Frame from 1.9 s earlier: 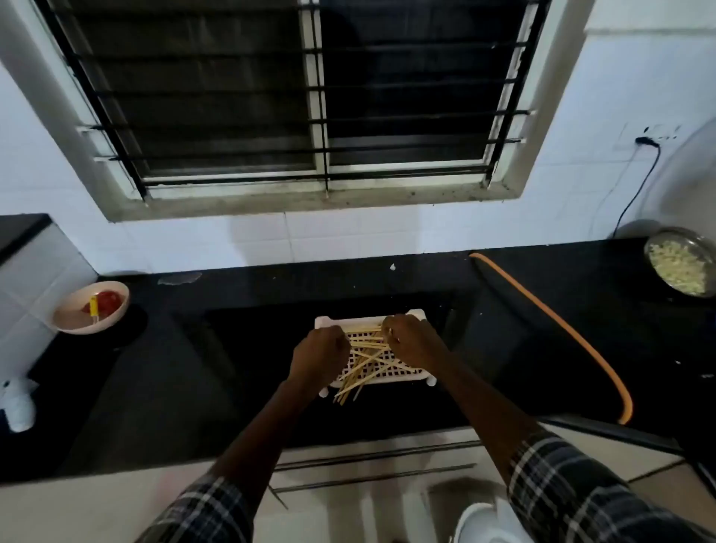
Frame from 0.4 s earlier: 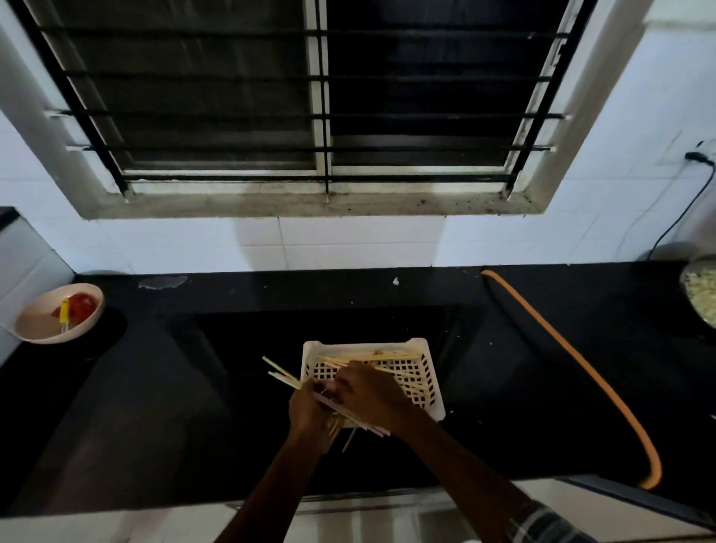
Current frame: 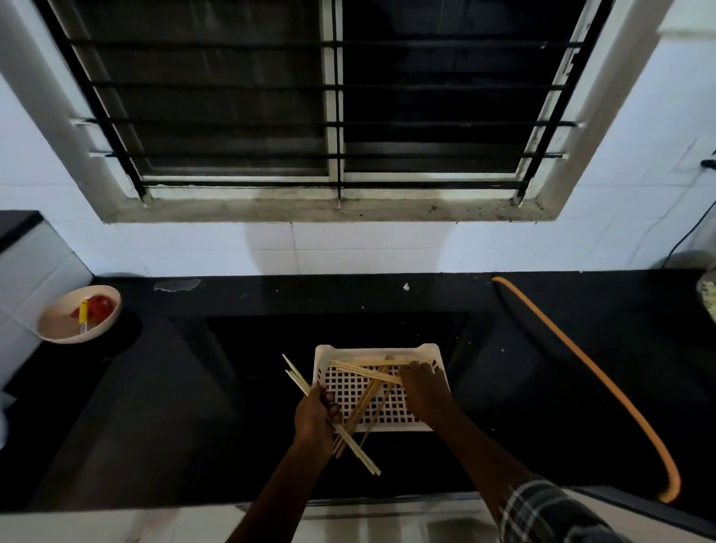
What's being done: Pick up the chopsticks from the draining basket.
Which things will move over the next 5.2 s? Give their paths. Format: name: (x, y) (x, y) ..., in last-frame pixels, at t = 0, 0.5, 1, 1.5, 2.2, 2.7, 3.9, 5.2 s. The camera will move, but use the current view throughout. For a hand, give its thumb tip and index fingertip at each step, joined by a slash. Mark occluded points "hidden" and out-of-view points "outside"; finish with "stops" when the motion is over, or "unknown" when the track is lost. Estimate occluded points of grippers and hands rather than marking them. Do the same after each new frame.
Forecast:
bunch of pale wooden chopsticks: (331, 416) (350, 411) (340, 403) (323, 418) (342, 378) (317, 403) (304, 426) (279, 429)
bunch of brown wooden chopsticks: (360, 410) (360, 410) (360, 410) (360, 410) (360, 410) (360, 410) (365, 354) (324, 422)
left hand: (321, 389)/(327, 395) (348, 373)/(351, 388) (331, 378)/(338, 381) (313, 390)/(321, 395) (343, 348)/(349, 361) (306, 369)/(316, 382) (300, 382)/(307, 401) (287, 384)/(282, 402)
right hand: (409, 384)/(407, 369) (389, 398)/(380, 378) (388, 376)/(388, 376) (416, 372)/(410, 359) (368, 399)/(367, 402) (399, 408)/(378, 389) (378, 372)/(374, 368) (375, 377)/(368, 375)

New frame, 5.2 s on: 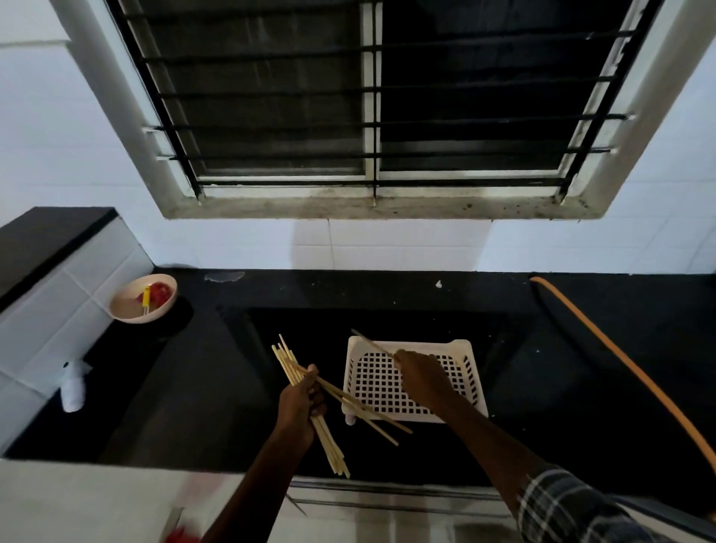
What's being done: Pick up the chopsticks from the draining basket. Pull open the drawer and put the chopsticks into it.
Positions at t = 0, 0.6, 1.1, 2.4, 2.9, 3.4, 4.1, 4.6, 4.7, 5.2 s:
bunch of pale wooden chopsticks: (311, 408) (341, 385) (348, 389) (381, 403) (373, 402) (377, 461) (309, 493) (293, 521) (297, 529) outside
bunch of brown wooden chopsticks: (352, 404) (375, 393) (406, 398) (434, 408) (416, 410) (401, 489) (356, 523) outside outside outside
steel kitchen drawer with grey front: (401, 488) (401, 488) (401, 488) (401, 488) (401, 488) (401, 488) (401, 488) (410, 492) (418, 502) outside
left hand: (319, 367)/(314, 383) (354, 354)/(353, 367) (366, 350)/(361, 372) (396, 398)/(396, 394) (395, 411)/(399, 406) (400, 453)/(403, 475) (330, 474)/(343, 488) (315, 505)/(326, 515) (317, 509)/(327, 520) outside
right hand: (403, 368)/(396, 366) (364, 385)/(363, 376) (396, 388)/(392, 388) (418, 402)/(414, 403) (405, 424)/(405, 425) (405, 499)/(405, 469) (491, 477)/(467, 475) (492, 495)/(478, 496) (491, 511)/(482, 519) outside

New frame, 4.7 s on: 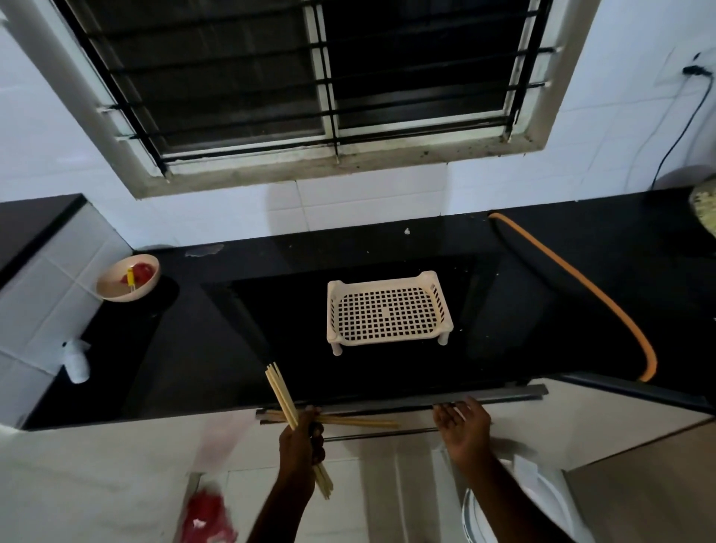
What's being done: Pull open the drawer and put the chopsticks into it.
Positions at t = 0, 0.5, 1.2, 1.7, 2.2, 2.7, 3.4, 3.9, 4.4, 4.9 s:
bunch of pale wooden chopsticks: (299, 429) (301, 461) (314, 474) (303, 473) (299, 480) (323, 469) (344, 477) (349, 510) (350, 508) (358, 480)
bunch of brown wooden chopsticks: (333, 420) (333, 454) (335, 461) (350, 449) (339, 448) (332, 449) stops
steel kitchen drawer with grey front: (403, 405) (397, 474) (392, 485) stops
left hand: (314, 412)/(323, 420) (321, 445)/(324, 456) (333, 463)/(338, 475) (330, 463)/(334, 466) (327, 466)/(333, 467) (341, 464)/(356, 468) (349, 484)/(344, 470) (313, 505)/(313, 500) (315, 508)/(314, 503) (307, 519)/(309, 515)
right hand: (461, 397)/(454, 404) (480, 489)/(475, 497) (366, 494)/(356, 471) (381, 485)/(388, 473) (377, 461)/(382, 466) (329, 460)/(332, 468) (364, 488)/(362, 480) (377, 506)/(375, 505) (381, 504)/(376, 497) (413, 473)/(407, 470)

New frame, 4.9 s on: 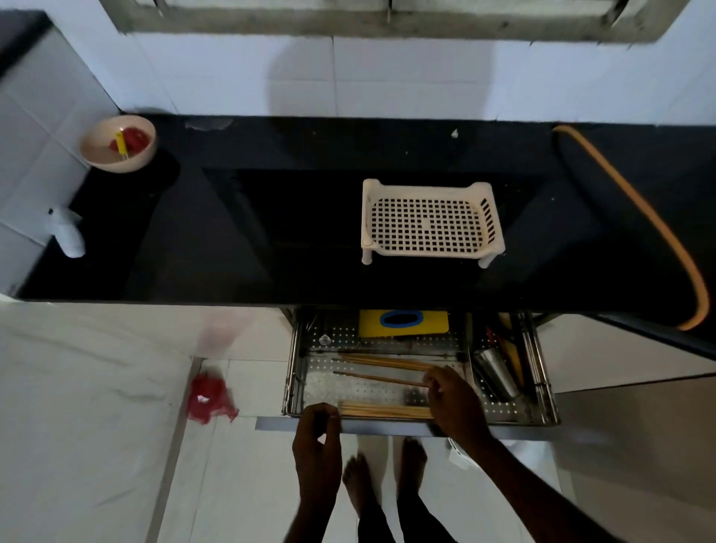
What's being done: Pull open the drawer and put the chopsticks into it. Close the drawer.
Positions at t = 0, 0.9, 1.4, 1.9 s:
steel kitchen drawer with grey front: (416, 394) (425, 367) (425, 327) (419, 316)
left hand: (333, 417)/(336, 415) (328, 383)/(317, 393) (330, 320)/(329, 317) (333, 299)/(331, 291)
right hand: (439, 388)/(433, 385) (526, 390)/(519, 388) (512, 328)/(499, 329) (529, 292)/(501, 294)

